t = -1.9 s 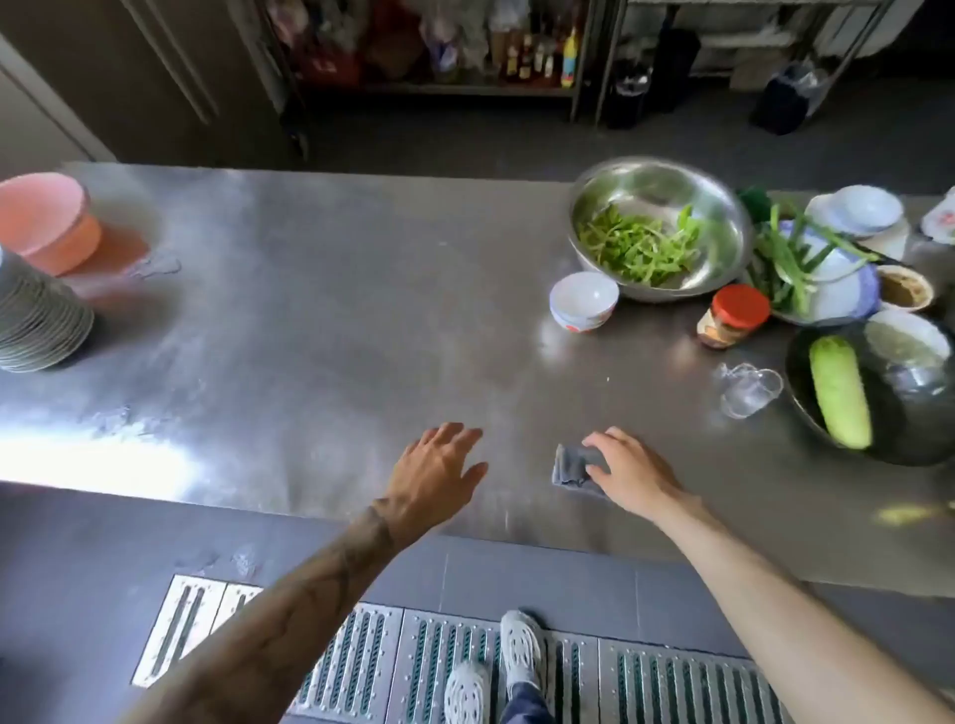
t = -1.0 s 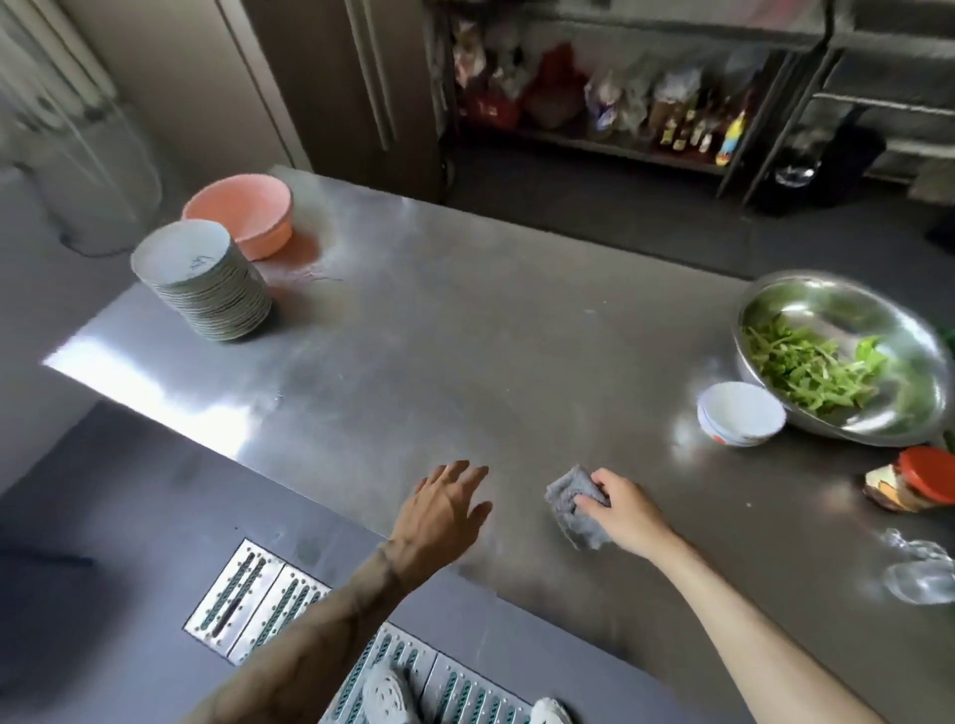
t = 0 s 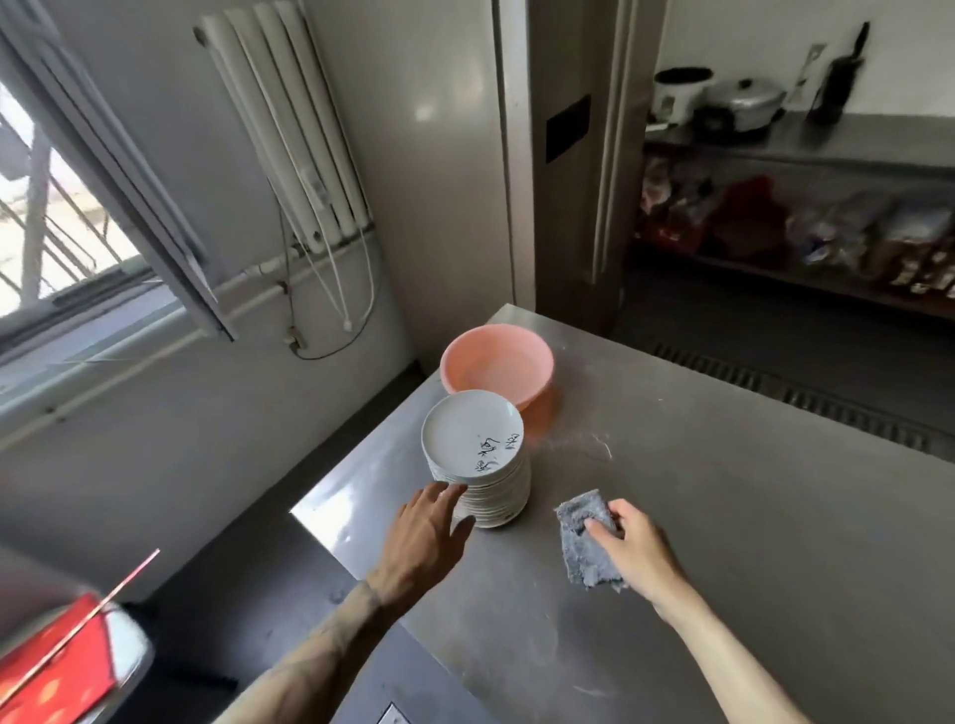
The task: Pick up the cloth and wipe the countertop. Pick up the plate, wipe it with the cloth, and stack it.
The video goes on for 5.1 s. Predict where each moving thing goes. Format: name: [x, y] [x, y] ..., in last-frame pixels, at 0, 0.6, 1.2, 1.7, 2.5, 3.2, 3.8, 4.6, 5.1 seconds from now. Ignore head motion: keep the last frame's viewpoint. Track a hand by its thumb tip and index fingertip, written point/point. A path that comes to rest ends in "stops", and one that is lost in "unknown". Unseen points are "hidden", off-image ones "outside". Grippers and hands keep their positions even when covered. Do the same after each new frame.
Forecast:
gray cloth: [588, 539] [548, 484] [561, 514] [608, 598] [558, 564] [556, 566] [566, 573] [560, 569] [559, 578]
white plate with calligraphy: [472, 434] [475, 435] [476, 433] [564, 589] [570, 607] stops
left hand: [471, 515]/[463, 479] [437, 446]/[439, 418] [431, 423]/[446, 408] [521, 555]/[547, 542] [534, 611]/[541, 536] stops
right hand: [589, 526]/[597, 535] [555, 475]/[559, 484] [572, 504]/[575, 514] [619, 591]/[620, 595] [559, 573]/[564, 551] [546, 574]/[562, 555] [560, 594]/[577, 574] [554, 575]/[569, 559] [550, 588]/[564, 565]

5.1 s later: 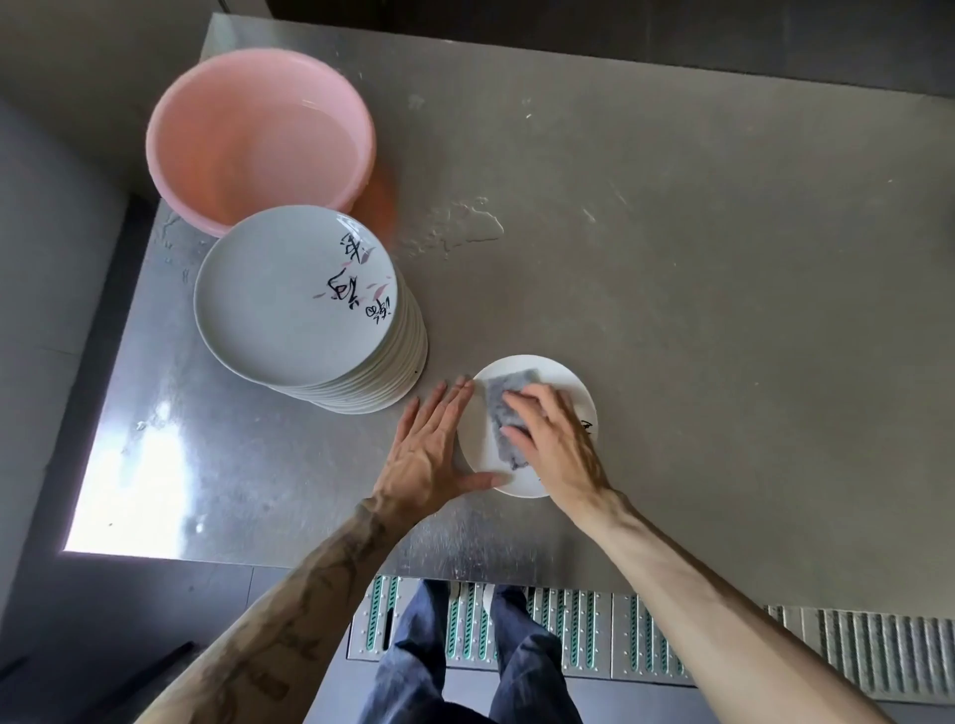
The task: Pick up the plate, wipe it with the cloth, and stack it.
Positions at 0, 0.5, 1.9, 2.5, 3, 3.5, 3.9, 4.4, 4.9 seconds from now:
gray cloth: [513, 413] [511, 402] [542, 430] [563, 418] [567, 427] [517, 452] [584, 405] [601, 424] [629, 345]
white plate with calligraphy: [527, 425] [527, 425] [527, 425] [527, 425] [527, 425] [527, 425] [527, 425] [538, 428] [581, 427]
left hand: [508, 478]/[464, 380] [510, 478]/[463, 381] [510, 481]/[467, 379] [511, 484]/[473, 382] [514, 482]/[472, 381] [514, 488]/[469, 383] [522, 488]/[474, 385] [517, 478]/[534, 419] [571, 439]/[583, 413]
right hand: [509, 430]/[513, 396] [509, 413]/[513, 386] [533, 451]/[545, 410] [565, 441]/[573, 403] [569, 451]/[575, 418] [527, 478]/[516, 445] [592, 430]/[595, 393] [613, 435]/[613, 407] [649, 367]/[652, 325]

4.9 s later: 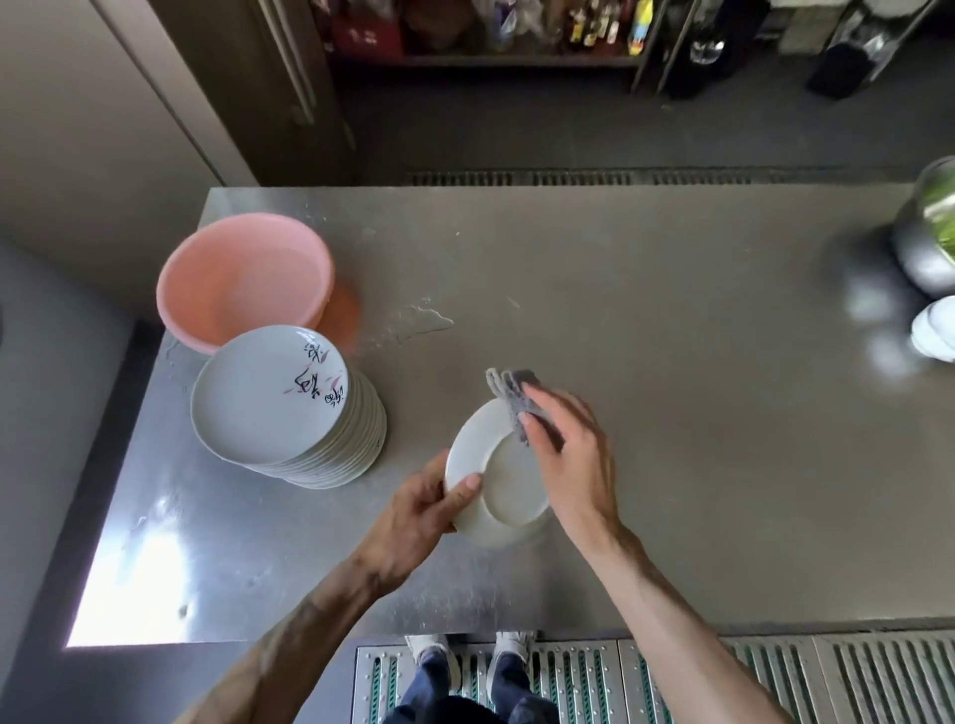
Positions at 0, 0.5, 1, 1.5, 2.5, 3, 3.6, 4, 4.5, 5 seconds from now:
gray cloth: [516, 400] [442, 405] [510, 360] [458, 361] [534, 370] [455, 417] [448, 430] [527, 364] [469, 422] [515, 395]
white plate with calligraphy: [504, 472] [493, 455] [479, 436] [488, 435] [486, 448] [494, 431] [481, 400] [471, 386] [463, 381] [452, 390]
left hand: [479, 477]/[492, 457] [453, 462]/[470, 436] [434, 447]/[450, 410] [442, 445]/[459, 404] [426, 473]/[447, 421] [439, 459]/[455, 409] [427, 431]/[445, 379] [415, 409]/[437, 362] [395, 412]/[420, 363] [383, 420]/[400, 366]
right hand: [533, 414]/[530, 383] [476, 434]/[451, 389] [526, 374]/[526, 331] [486, 381]/[469, 338] [554, 381]/[553, 334] [474, 451]/[455, 402] [467, 459]/[447, 412] [542, 390]/[535, 343] [486, 462]/[474, 408] [536, 422]/[534, 376]

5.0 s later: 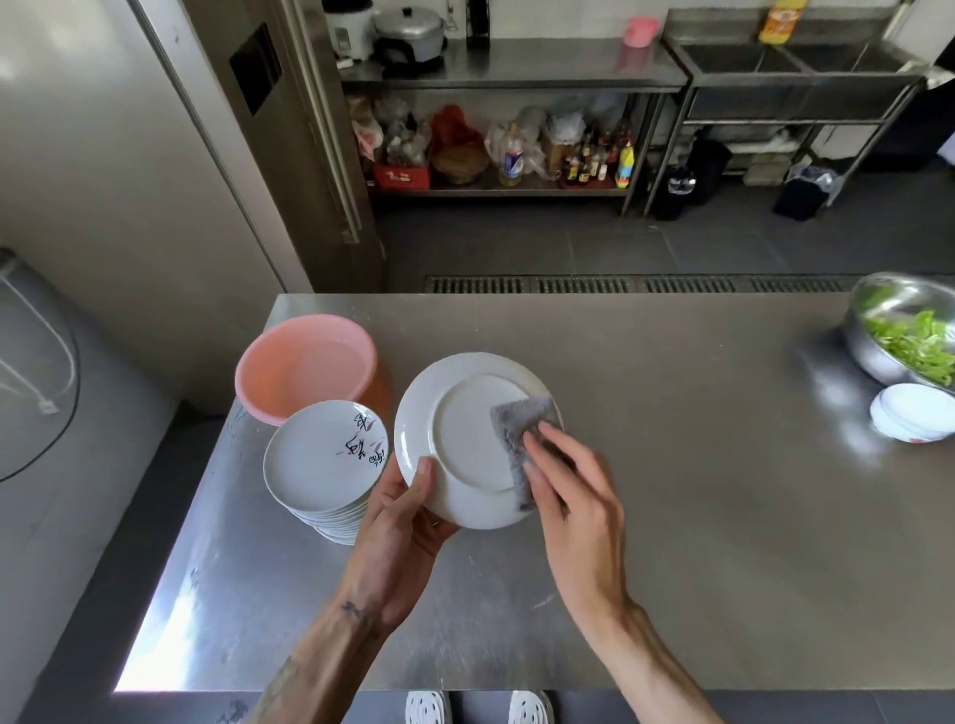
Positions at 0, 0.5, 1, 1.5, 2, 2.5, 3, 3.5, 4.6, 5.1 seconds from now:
gray cloth: [524, 443] [480, 472] [541, 435] [445, 434] [611, 467] [701, 483] [695, 463] [702, 460] [647, 457] [566, 462]
white plate with calligraphy: [479, 440] [471, 422] [476, 459] [484, 506] [556, 468] [637, 468] [643, 462] [651, 461] [605, 449] [605, 449]
left hand: [433, 457]/[445, 422] [442, 450]/[456, 428] [437, 484]/[447, 446] [452, 504]/[467, 477] [529, 485]/[530, 493] [588, 489]/[635, 475] [619, 490]/[601, 427] [626, 495]/[610, 430] [381, 471]/[379, 454] [293, 476]/[276, 451]
right hand: [538, 463]/[536, 430] [485, 502]/[486, 464] [554, 449]/[556, 419] [462, 437]/[446, 414] [618, 448]/[608, 441] [688, 469]/[685, 463] [694, 465]/[692, 450] [706, 463]/[699, 450] [652, 455]/[649, 451] [569, 463]/[565, 455]

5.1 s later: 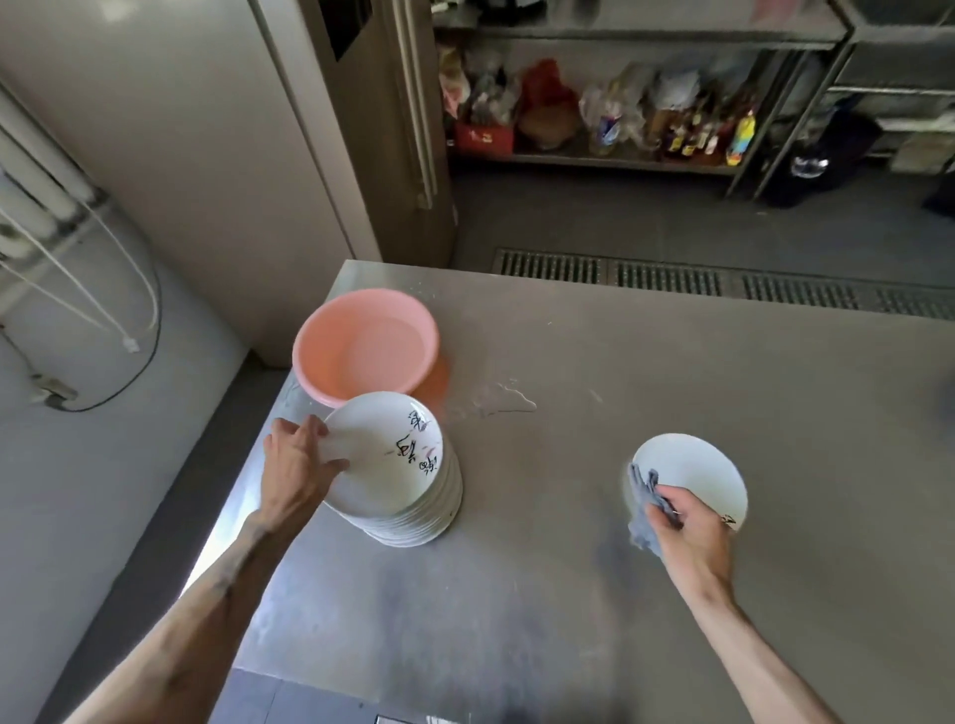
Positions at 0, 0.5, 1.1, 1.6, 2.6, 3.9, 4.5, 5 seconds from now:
gray cloth: [648, 508] [640, 533] [646, 517] [585, 551] [540, 559] [572, 540] [537, 574] [571, 583]
white plate with calligraphy: [379, 452] [378, 453] [432, 460] [560, 577] [569, 576] stops
left hand: [340, 472]/[325, 442] [330, 461]/[311, 440] [361, 466]/[366, 451] [499, 555]/[511, 542] [547, 621]/[515, 522] stops
right hand: [651, 509]/[647, 500] [647, 538]/[640, 528] [649, 521]/[647, 509] [590, 563]/[587, 541] [537, 573]/[531, 551] [579, 557]/[578, 538] [543, 598]/[539, 581] [569, 610]/[567, 585]

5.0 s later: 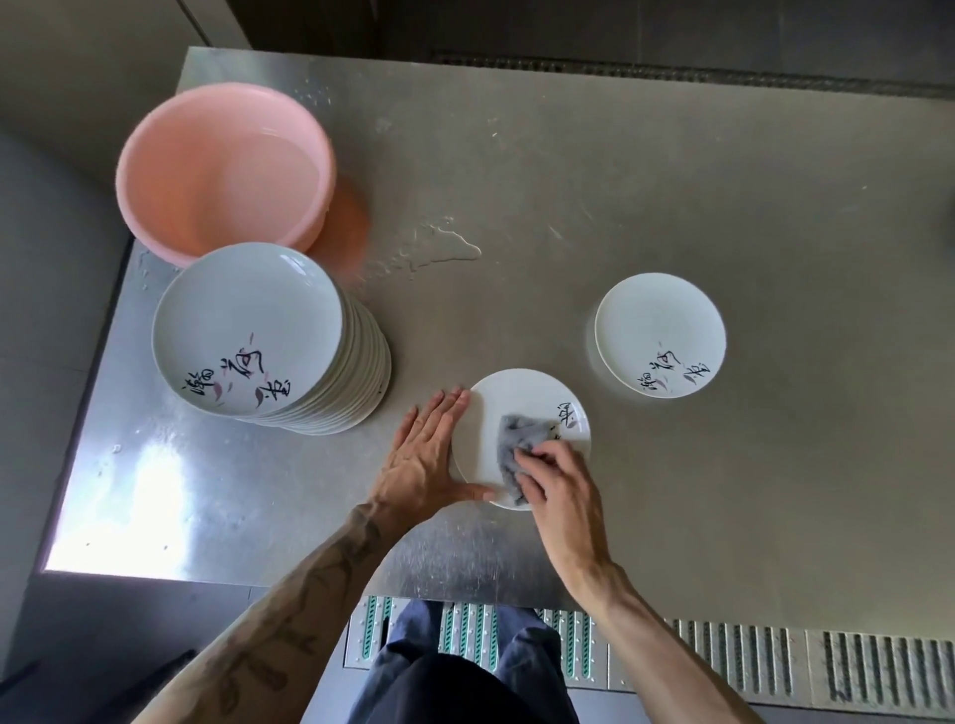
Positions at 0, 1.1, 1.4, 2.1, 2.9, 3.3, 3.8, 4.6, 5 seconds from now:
gray cloth: [522, 452] [509, 399] [529, 440] [552, 416] [579, 415] [618, 433] [513, 371] [511, 335] [566, 294]
white plate with calligraphy: [521, 439] [521, 439] [521, 439] [521, 439] [521, 439] [530, 430] [563, 423] [548, 415] [545, 398]
left hand: [500, 496]/[461, 391] [500, 497]/[467, 392] [500, 498]/[468, 392] [501, 494]/[468, 391] [507, 515]/[490, 411] [514, 484]/[523, 436] [538, 434]/[544, 389] [506, 443]/[514, 389] [498, 432]/[511, 376]
right hand: [520, 480]/[518, 455] [516, 418]/[509, 398] [534, 468]/[526, 448] [572, 450]/[561, 429] [594, 430]/[591, 415] [629, 444]/[632, 427] [548, 412]/[528, 379] [558, 368]/[544, 327] [611, 326]/[608, 284]

